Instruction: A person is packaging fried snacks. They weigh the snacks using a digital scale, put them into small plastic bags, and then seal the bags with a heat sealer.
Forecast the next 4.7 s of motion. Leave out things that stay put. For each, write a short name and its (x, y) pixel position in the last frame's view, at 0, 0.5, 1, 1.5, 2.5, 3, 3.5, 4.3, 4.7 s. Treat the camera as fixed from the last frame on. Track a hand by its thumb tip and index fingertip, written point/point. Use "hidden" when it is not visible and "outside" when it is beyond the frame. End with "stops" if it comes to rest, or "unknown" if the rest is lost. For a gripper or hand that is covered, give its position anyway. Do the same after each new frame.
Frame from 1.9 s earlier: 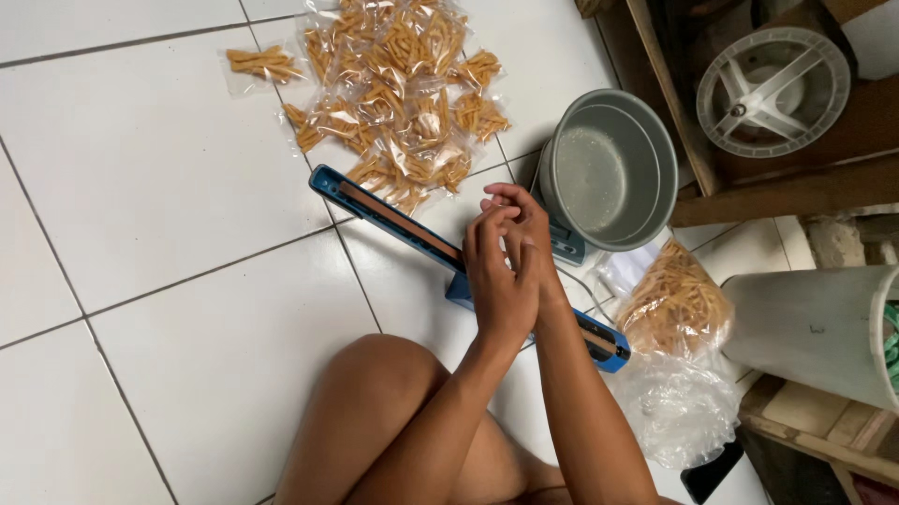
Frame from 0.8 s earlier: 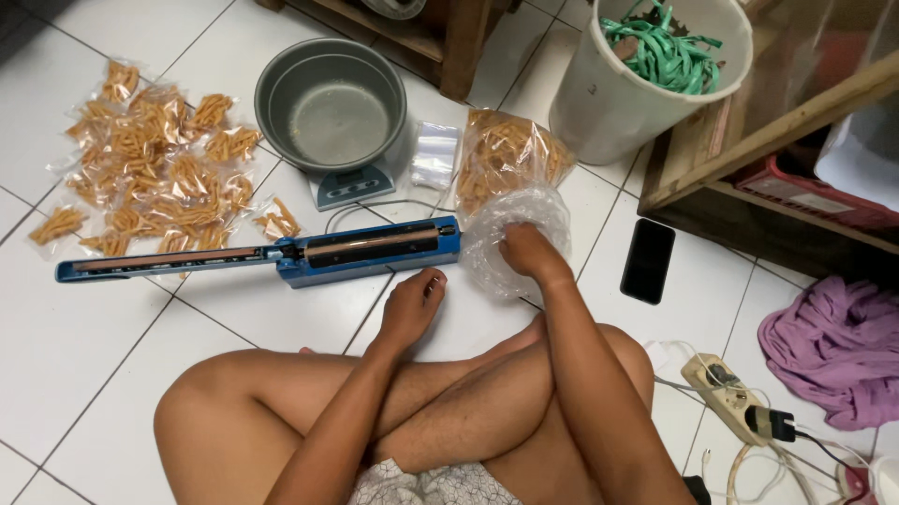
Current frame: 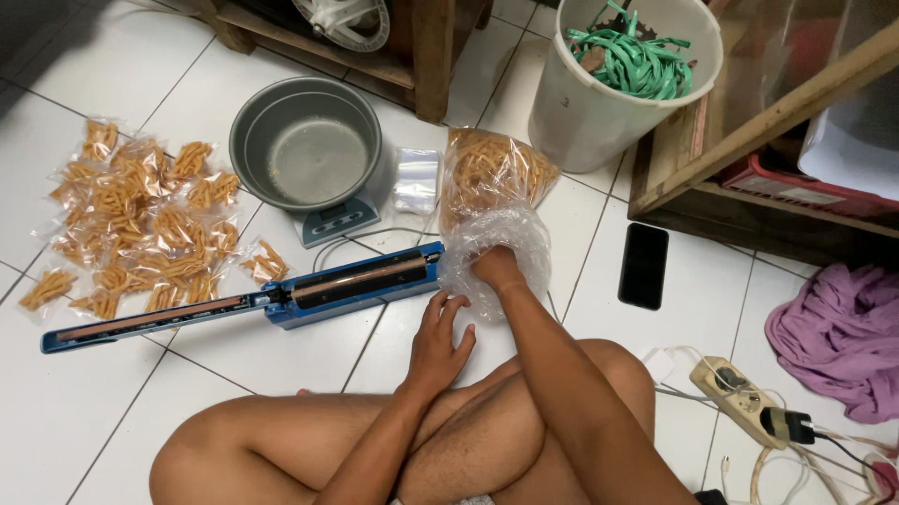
handful of fried snack sticks: hidden hidden hidden hidden hidden hidden (503, 253) (398, 249) (314, 171)
left hand: (469, 327)/(468, 302) (470, 325)/(469, 305) (467, 324)/(466, 304) (465, 325)/(465, 304) (457, 331)/(457, 312) (486, 327)/(492, 290) (462, 279)/(459, 240) (356, 298)/(359, 289) (332, 272)/(338, 262)
right hand: (467, 252)/(479, 258) (468, 255)/(481, 262) (473, 255)/(485, 261) (479, 256)/(490, 261) (495, 264)/(501, 266) (493, 261)/(503, 266) (489, 260)/(492, 257) (363, 237)/(369, 240) (287, 154)/(294, 160)

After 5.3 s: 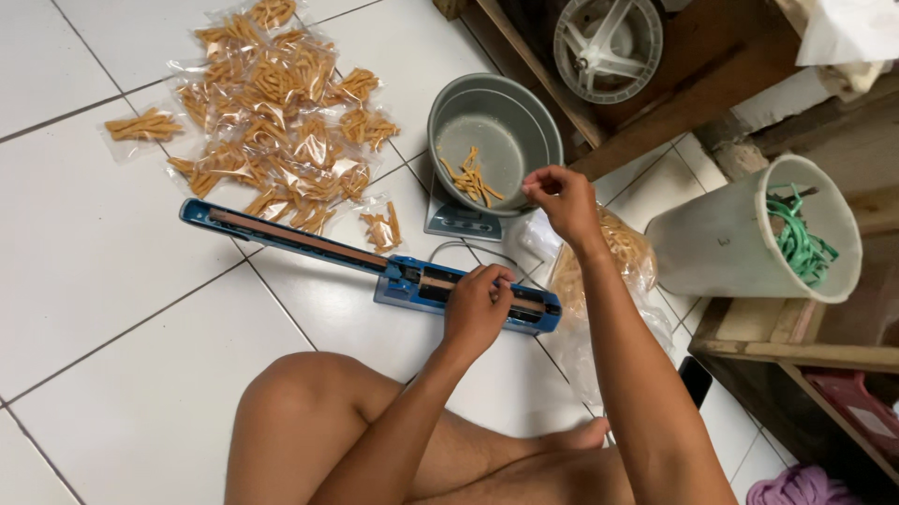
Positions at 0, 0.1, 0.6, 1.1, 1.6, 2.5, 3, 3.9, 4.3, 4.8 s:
small clear plastic bag: hidden hidden hidden (542, 246) (522, 328) (506, 340) (523, 359) (525, 368) stops
left hand: (503, 287)/(512, 283) (503, 289)/(513, 285) (506, 291)/(516, 287) (507, 288)/(518, 286) (529, 303)/(527, 313) (527, 331)/(530, 334) (545, 350)/(537, 354) (549, 360)/(542, 365) (549, 357)/(543, 360) (546, 354)/(543, 356)
right hand: (524, 192)/(522, 181) (544, 208)/(544, 202) (535, 262)/(532, 240) (541, 251)/(541, 250) (525, 346)/(528, 342) (600, 360)/(593, 360) (572, 335)/(569, 341) (557, 328)/(559, 337) (601, 347)/(598, 343) (614, 343)/(612, 339)

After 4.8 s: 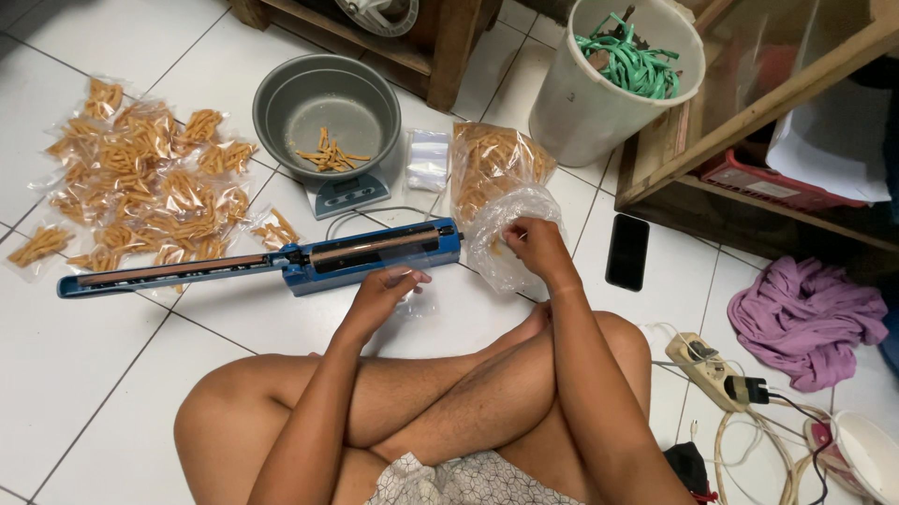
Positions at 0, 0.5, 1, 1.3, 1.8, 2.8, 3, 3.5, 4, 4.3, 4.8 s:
small clear plastic bag: (413, 290) (394, 277) (378, 255) (375, 247) (381, 246) (409, 259) (411, 253) (414, 259) (411, 256) (411, 260) (412, 269)
left hand: (420, 271)/(427, 275) (406, 263)/(412, 262) (388, 247)/(398, 243) (380, 235)/(393, 231) (388, 240)/(399, 232) (408, 264)/(412, 267) (411, 261)/(416, 261) (408, 263)/(413, 265) (408, 263)/(409, 266) (413, 268)/(414, 270) (418, 285)/(419, 276)
right hand: (507, 237)/(508, 235) (503, 244)/(499, 237) (333, 162)/(321, 155) (323, 156)/(306, 144) (374, 212)/(362, 198) (418, 257)/(416, 247) (424, 248)/(417, 243) (421, 247)/(420, 248) (421, 259)/(420, 252) (420, 263)/(414, 257) (428, 259)/(421, 257)

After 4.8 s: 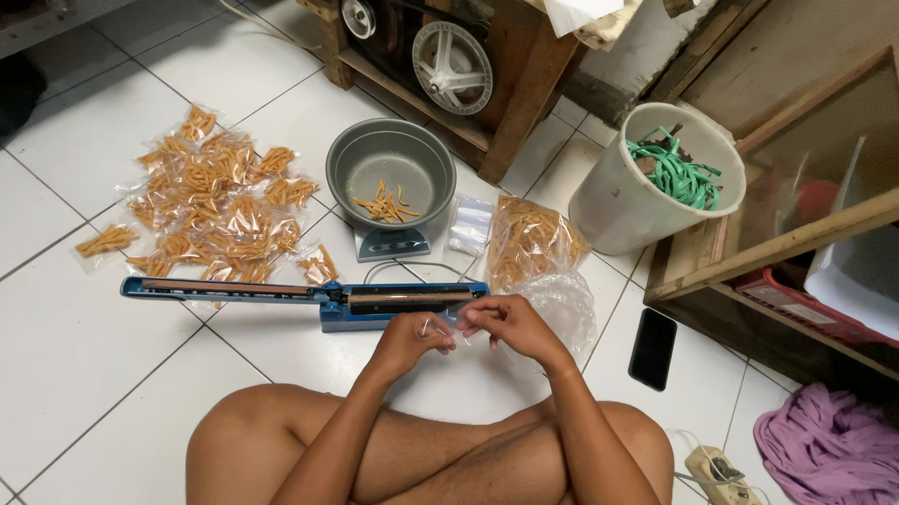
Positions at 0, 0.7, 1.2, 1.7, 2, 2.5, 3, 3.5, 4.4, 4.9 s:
small clear plastic bag: (448, 324) (445, 333) (436, 334) (436, 352) (450, 312) (449, 299) (443, 303) (441, 367) (434, 335) (381, 260)
left hand: (451, 341)/(452, 332) (447, 337)/(448, 333) (406, 281)/(425, 302) (460, 368)/(463, 356) (439, 324)/(436, 298) (420, 301)/(420, 296) (418, 297)/(420, 301) (455, 377)/(455, 379) (449, 352)/(446, 338) (397, 266)/(392, 262)
right hand: (467, 317)/(460, 314) (469, 323)/(458, 325) (470, 319)/(460, 329) (451, 351)/(438, 348) (471, 298)/(458, 301) (488, 289)/(472, 287) (476, 303)/(461, 287) (449, 358)/(436, 359) (443, 328)/(436, 320) (420, 226)/(415, 217)

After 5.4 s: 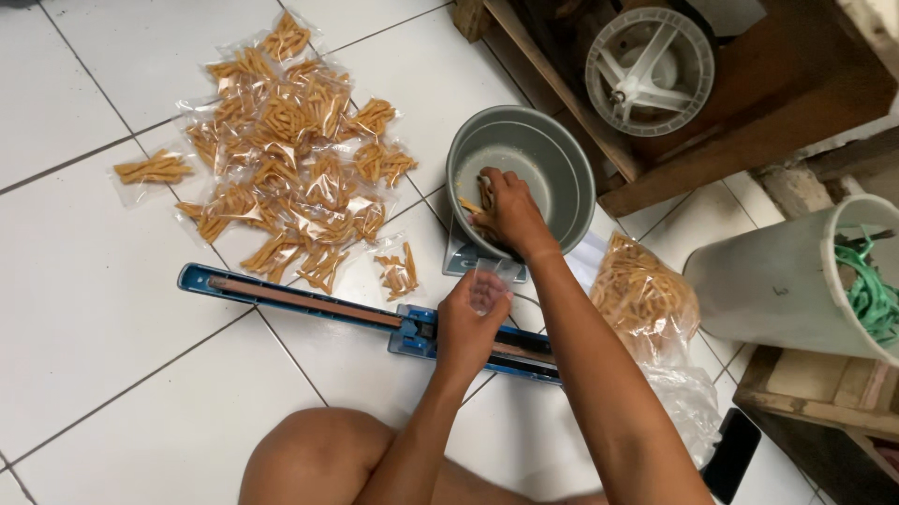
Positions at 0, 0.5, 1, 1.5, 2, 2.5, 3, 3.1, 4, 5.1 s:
small clear plastic bag: (489, 283) (488, 284) (496, 292) (497, 295) (506, 296) (508, 300) (510, 302) (507, 300) (502, 297) (505, 305)
handful of fried snack sticks: (480, 208) (493, 221) (503, 239) (503, 239) (503, 239) (503, 239) (503, 239) (503, 239) (519, 217) (509, 308)
left hand: (508, 296)/(501, 288) (509, 296)/(502, 289) (520, 308)/(512, 296) (519, 308)/(513, 296) (531, 312)/(520, 291) (529, 315)/(523, 297) (539, 322)/(527, 295) (534, 318)/(527, 298) (533, 313)/(522, 295) (536, 324)/(524, 288)
right hand: (473, 223)/(483, 173) (491, 217)/(491, 199) (546, 220)/(553, 206) (543, 278)/(546, 262) (525, 294)/(512, 266) (537, 295)/(524, 278) (527, 273)/(511, 257) (537, 233)/(527, 220) (504, 223)/(503, 208) (502, 302)/(501, 285)

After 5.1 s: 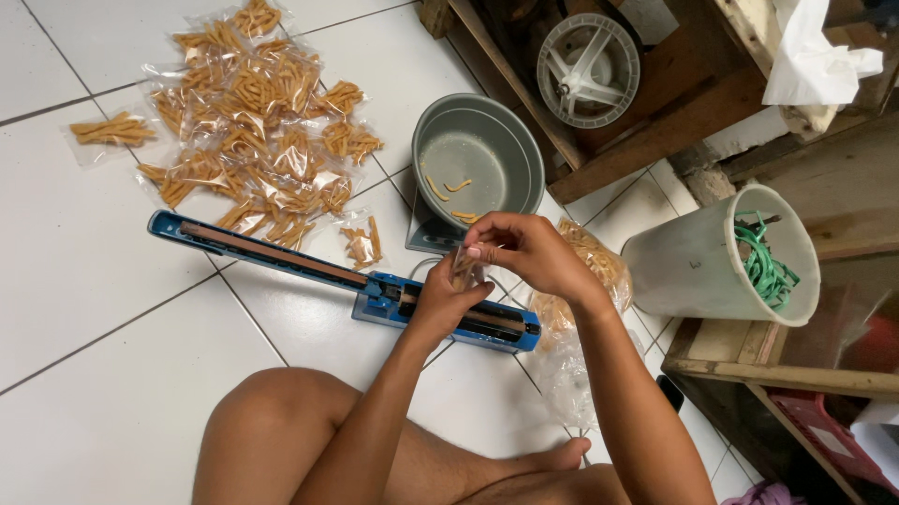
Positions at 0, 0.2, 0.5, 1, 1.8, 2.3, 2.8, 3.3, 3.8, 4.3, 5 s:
small clear plastic bag: (466, 269) (472, 268) (475, 270) (478, 271) (463, 255) (460, 248) (462, 251) (478, 265) (485, 270) (483, 281) (454, 249)
handful of fried snack sticks: (471, 261) (471, 267) (474, 267) (475, 274) (460, 263) (456, 256) (459, 259) (472, 273) (479, 277) (481, 282) (451, 253)
left hand: (494, 286)/(484, 255) (496, 289)/(487, 259) (503, 291)/(495, 260) (503, 293)/(495, 259) (482, 268)/(475, 257) (471, 258)/(467, 251) (483, 264)/(480, 257) (505, 284)/(495, 276) (510, 293)/(500, 279) (507, 300)/(500, 286) (484, 257)/(478, 249)
right hand: (464, 256)/(463, 243) (470, 251)/(469, 240) (475, 253)/(472, 243) (476, 247)/(470, 248) (500, 189)/(495, 182) (434, 207)/(443, 188) (479, 178)/(479, 165) (525, 224)/(525, 209) (525, 249)/(521, 239) (489, 272)/(488, 274) (449, 216)/(449, 213)

